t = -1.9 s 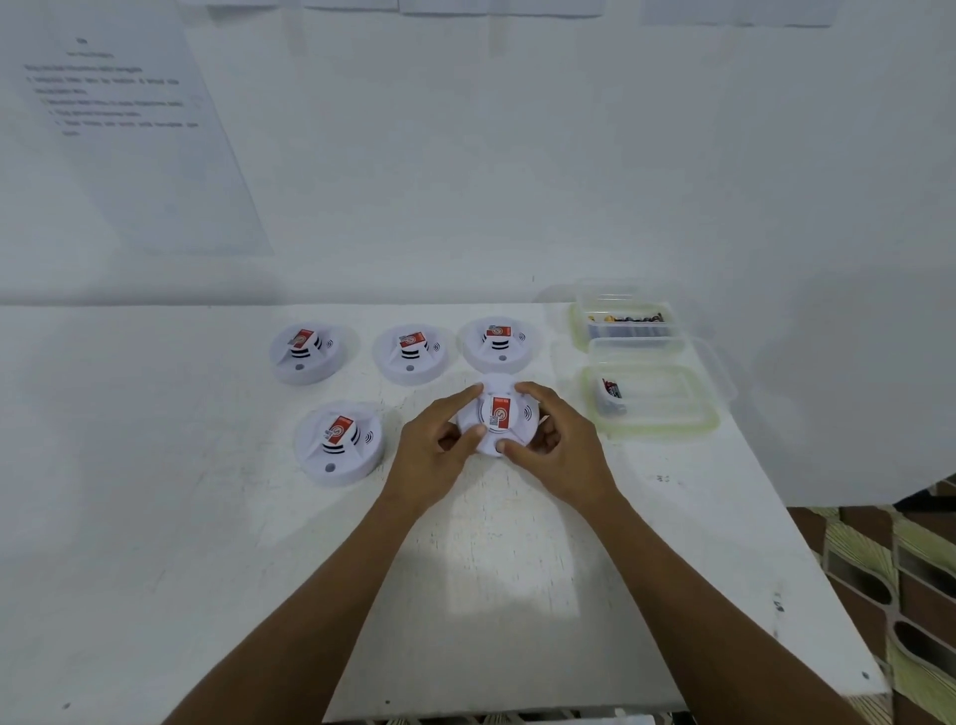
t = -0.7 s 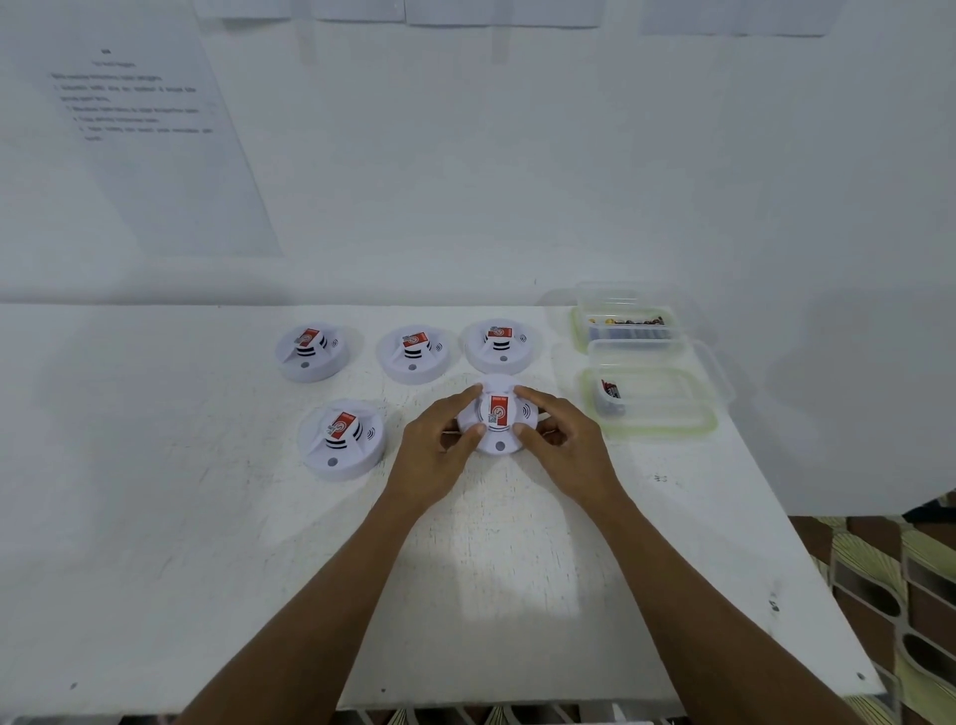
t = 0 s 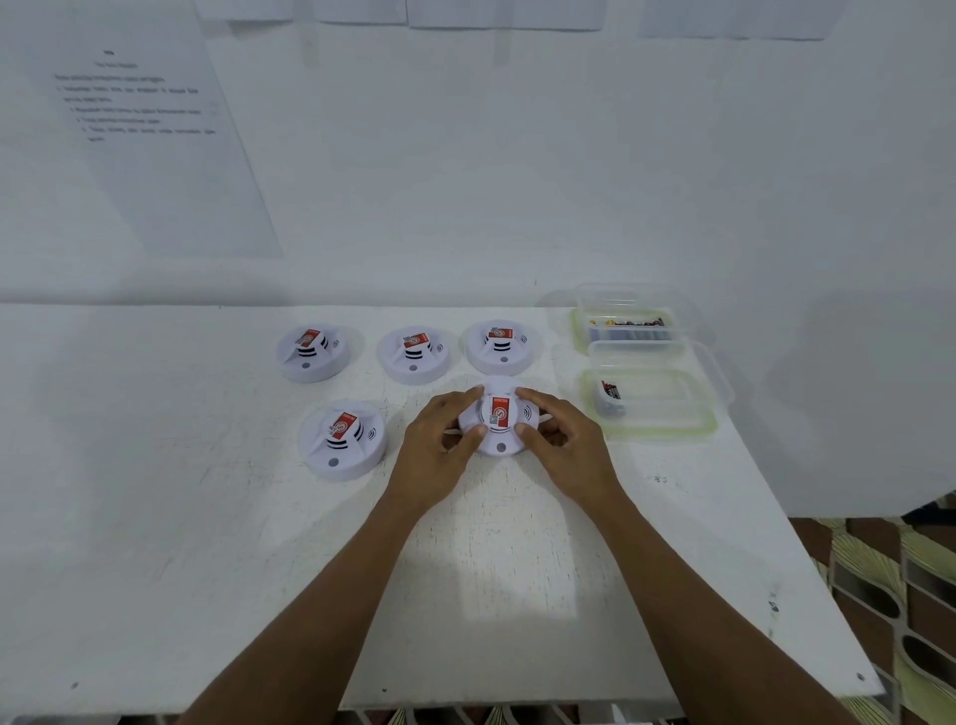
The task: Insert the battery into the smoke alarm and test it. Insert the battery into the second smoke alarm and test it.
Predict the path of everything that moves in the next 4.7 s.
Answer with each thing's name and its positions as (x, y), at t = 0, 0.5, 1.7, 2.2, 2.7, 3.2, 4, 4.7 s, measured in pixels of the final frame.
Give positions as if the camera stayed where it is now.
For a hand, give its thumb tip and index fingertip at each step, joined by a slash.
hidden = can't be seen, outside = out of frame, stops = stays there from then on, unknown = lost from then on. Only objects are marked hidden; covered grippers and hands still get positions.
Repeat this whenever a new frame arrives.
round white smoke alarm: (499, 419) (499, 418) (499, 418) (500, 419) (500, 419) (502, 418) (503, 427) (457, 428)
left hand: (484, 423)/(480, 388) (483, 423)/(480, 386) (484, 424)/(479, 388) (485, 425)/(480, 386) (486, 427)/(480, 387) (489, 426)/(483, 393) (449, 456)/(433, 413) (331, 434)/(327, 387)
right hand: (520, 426)/(523, 390) (521, 427)/(522, 391) (521, 427)/(522, 391) (521, 427)/(523, 391) (517, 428)/(522, 390) (514, 430)/(523, 390) (517, 433)/(521, 404) (363, 447)/(363, 402)

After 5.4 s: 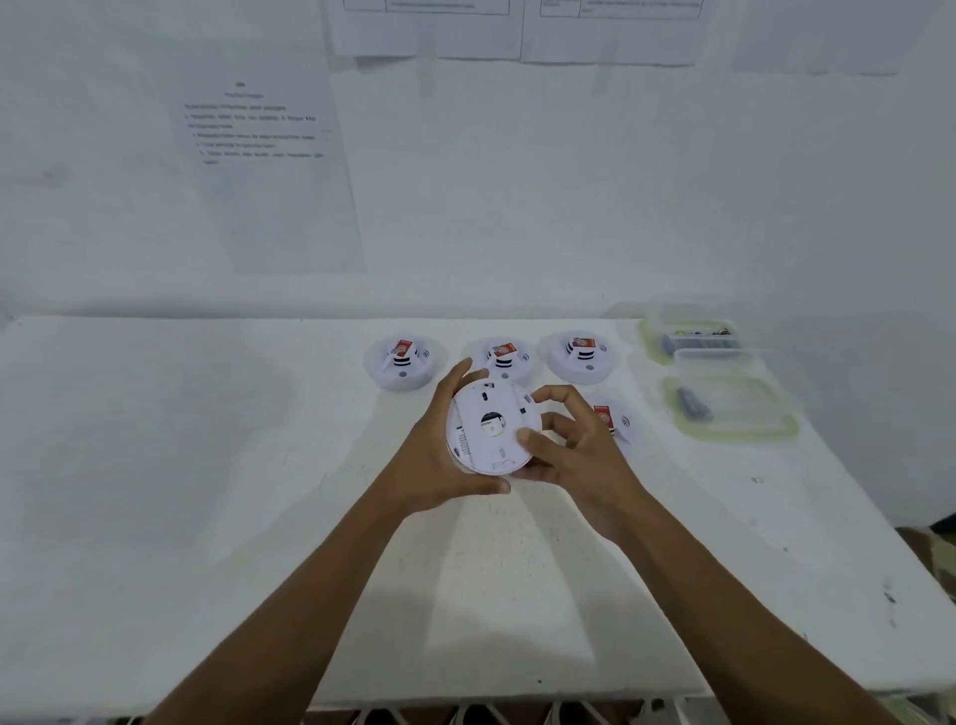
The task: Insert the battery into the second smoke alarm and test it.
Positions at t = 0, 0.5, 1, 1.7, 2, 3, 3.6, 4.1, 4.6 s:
round white smoke alarm: (493, 426) (497, 425) (485, 420) (412, 429) (422, 427) (494, 414) (502, 407) (502, 404) (619, 384)
white mounting plate cover: (494, 425) (498, 424) (487, 417) (505, 438) (511, 450) stops
black and red battery: hidden hidden hidden (404, 405) (415, 401) (492, 387) (502, 373) (506, 374) (712, 369)
black and red battery: hidden hidden hidden (406, 417) (415, 416) (487, 402) (503, 382) (509, 387) (627, 372)
left hand: (511, 488)/(476, 369) (525, 469)/(496, 391) (505, 470)/(491, 381) (427, 488)/(412, 392) (438, 485)/(420, 385) (530, 453)/(513, 363) (528, 437)/(504, 372) (527, 444)/(502, 367) (628, 444)/(624, 343)
right hand: (515, 432)/(526, 403) (504, 432)/(520, 395) (468, 436)/(499, 375) (522, 428)/(508, 403) (510, 419)/(488, 386) (490, 376)/(514, 334) (479, 375)/(509, 336) (493, 385)/(488, 367) (710, 354)/(713, 348)

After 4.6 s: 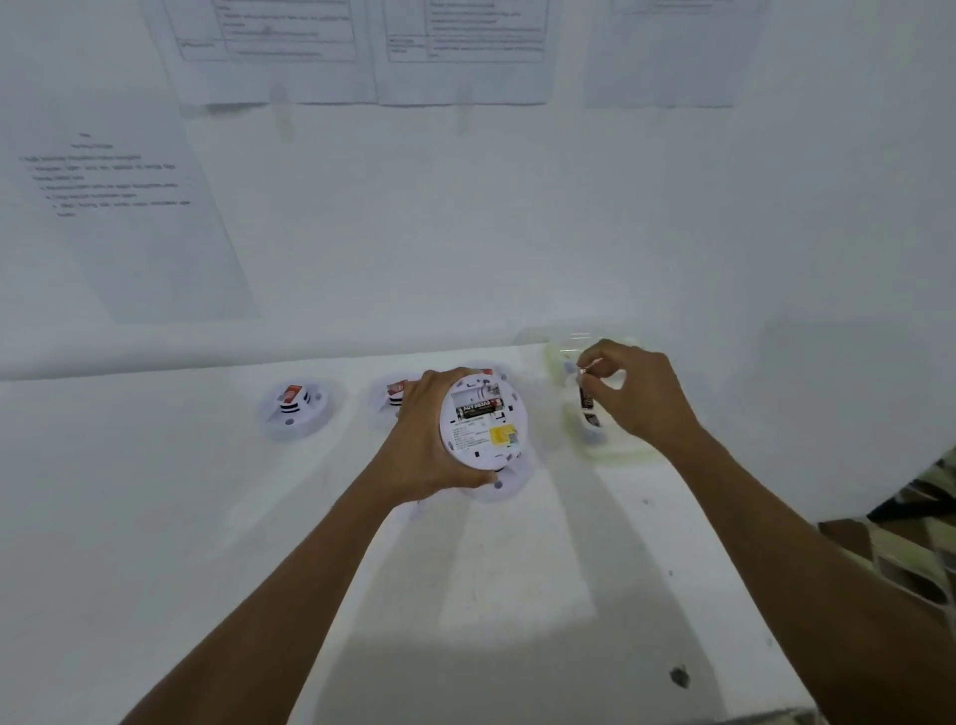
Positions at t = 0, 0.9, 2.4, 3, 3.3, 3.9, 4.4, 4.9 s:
round white smoke alarm: (484, 420) (565, 430) (559, 399) (547, 376) (541, 375) (557, 368) (548, 354) (542, 353)
black and red battery: (586, 395) hidden (608, 421) stops
black and red battery: (478, 410) (568, 418) (626, 416) stops
blue and yellow battery: hidden hidden hidden hidden hidden (558, 351) (536, 350) (538, 343)
left hand: (496, 481)/(484, 378) (588, 482)/(556, 387) (583, 443)/(542, 364) (570, 410)/(531, 342) (563, 409)/(524, 342) (588, 395)/(558, 347) (581, 376)/(547, 328) (564, 390)/(535, 319)
right hand: (581, 380)/(583, 374) (593, 405)/(590, 406) (631, 409)/(618, 408) (579, 349)/(573, 347) (566, 361)/(565, 357) (572, 337)/(577, 336) (554, 355)/(545, 344) (586, 350)/(582, 349)

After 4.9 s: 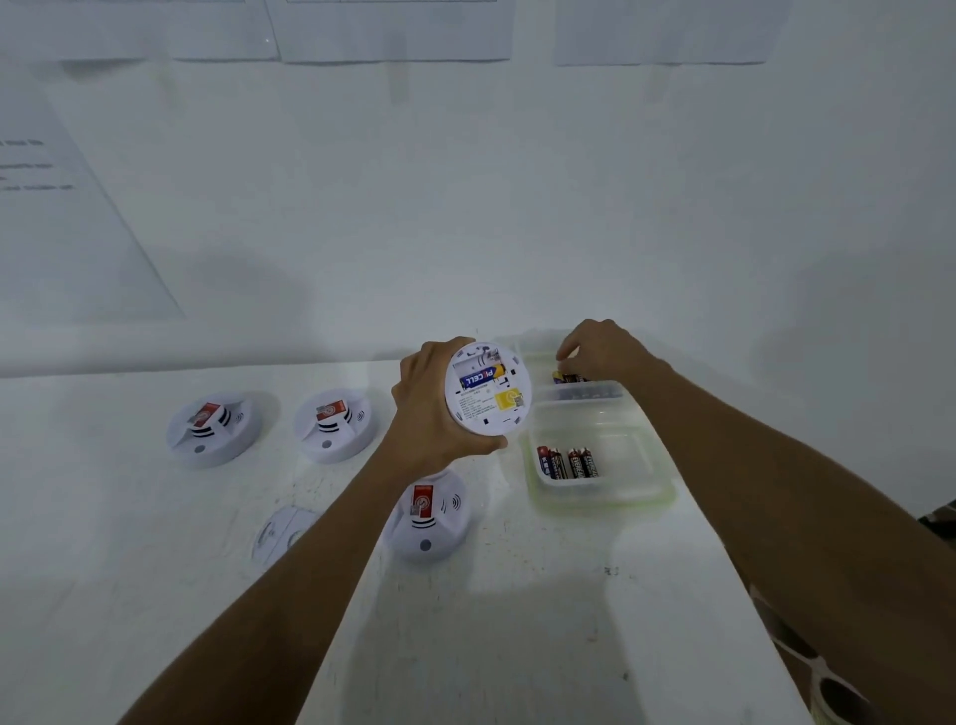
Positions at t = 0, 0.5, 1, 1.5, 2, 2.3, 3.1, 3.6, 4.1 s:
round white smoke alarm: (487, 389) (492, 388) (496, 409) (475, 468) (212, 519) (145, 544) (262, 514) (252, 523) (227, 511)
white mounting plate cover: (290, 537) (290, 537) (290, 537) (290, 537) (290, 537) (285, 543) (264, 515) (279, 511) (256, 505)
blue and yellow battery: (482, 377) (486, 376) (483, 401) (464, 456) (206, 503) (137, 527) hidden hidden hidden
blue and yellow battery: hidden (553, 357) (480, 388) (458, 437) (202, 487) (134, 511) hidden hidden hidden
left hand: (511, 438)/(480, 345) (515, 438)/(482, 350) (530, 448)/(502, 389) (504, 517)/(472, 418) (235, 589)/(210, 463) (150, 623)/(146, 480) (281, 589)/(277, 477) (249, 601)/(276, 464) (239, 579)/(264, 448)
right hand: (563, 368)/(559, 366) (556, 341)/(554, 331) (483, 393)/(480, 381) (450, 424)/(485, 368) (334, 494)/(330, 456) (264, 580)/(272, 508) (254, 511)/(267, 491) (221, 527)/(269, 470) (238, 486)/(269, 471)

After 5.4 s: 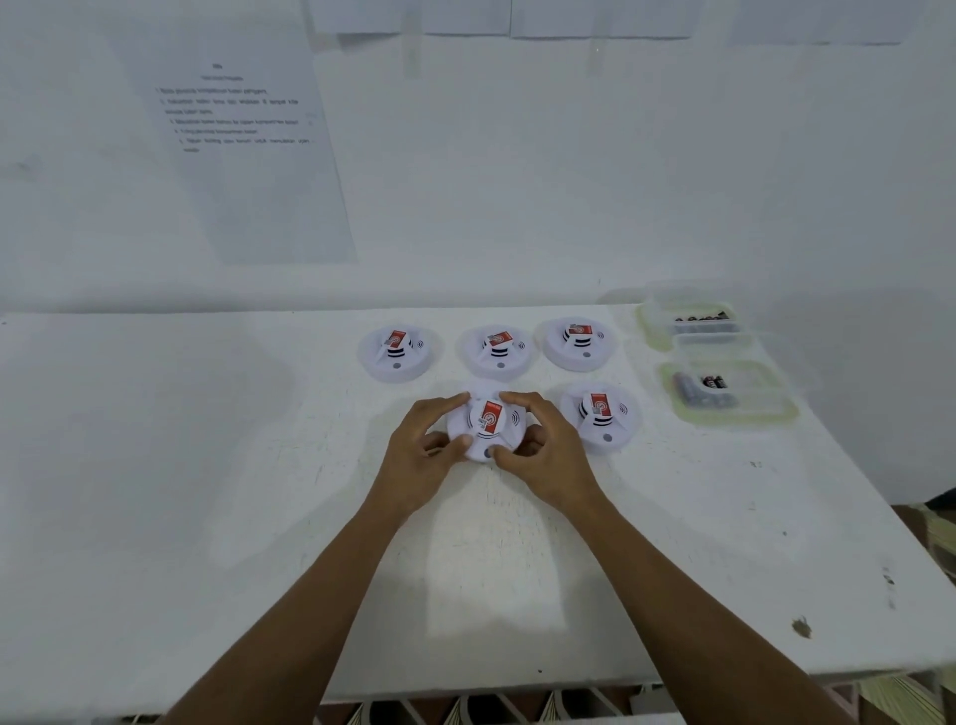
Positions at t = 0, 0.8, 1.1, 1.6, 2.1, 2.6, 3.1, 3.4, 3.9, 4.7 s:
right hand: (489, 449)/(502, 400) (487, 449)/(502, 402) (489, 448)/(502, 402) (506, 433)/(506, 401) stops

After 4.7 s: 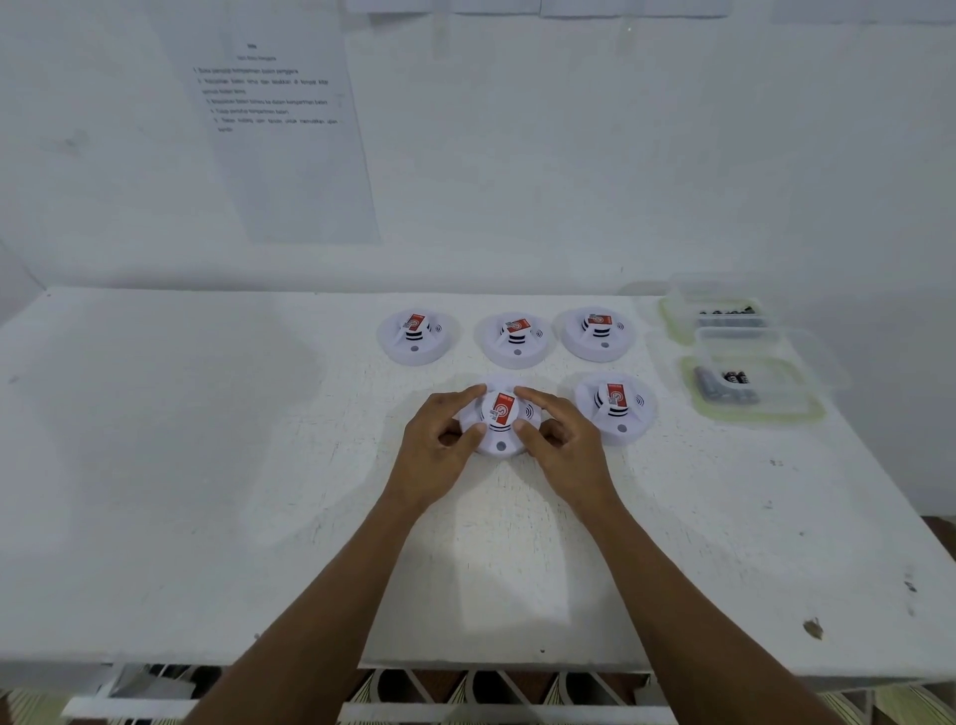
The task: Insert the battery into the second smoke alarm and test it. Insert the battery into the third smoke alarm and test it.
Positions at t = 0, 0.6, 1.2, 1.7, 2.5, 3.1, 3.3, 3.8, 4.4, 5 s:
round white smoke alarm: (500, 417) (500, 415) (482, 407) stops
round white smoke alarm: (415, 333) (415, 333) (415, 333) (420, 329) (486, 309) (503, 324) (495, 320) (469, 316) (375, 331) (373, 320)
white mounting plate cover: hidden hidden hidden hidden (488, 305) (505, 321) (498, 317) (474, 313) (439, 299) (423, 329)
left hand: (480, 421)/(476, 386) (484, 424)/(477, 386) (481, 403)/(463, 387) (432, 356)/(410, 316) (500, 358)/(459, 280) (521, 373)/(499, 284) (524, 361)/(496, 286) (500, 346)/(463, 290) (408, 378)/(372, 303) (407, 368)/(375, 289)
right hand: (519, 421)/(523, 388) (516, 418)/(520, 386) (491, 401)/(496, 383) (496, 400)/(504, 377) (525, 312)/(530, 268) (527, 327)/(541, 303) (495, 334)/(517, 296) (460, 338)/(486, 279) (461, 288)/(448, 270) (408, 292)/(402, 278)

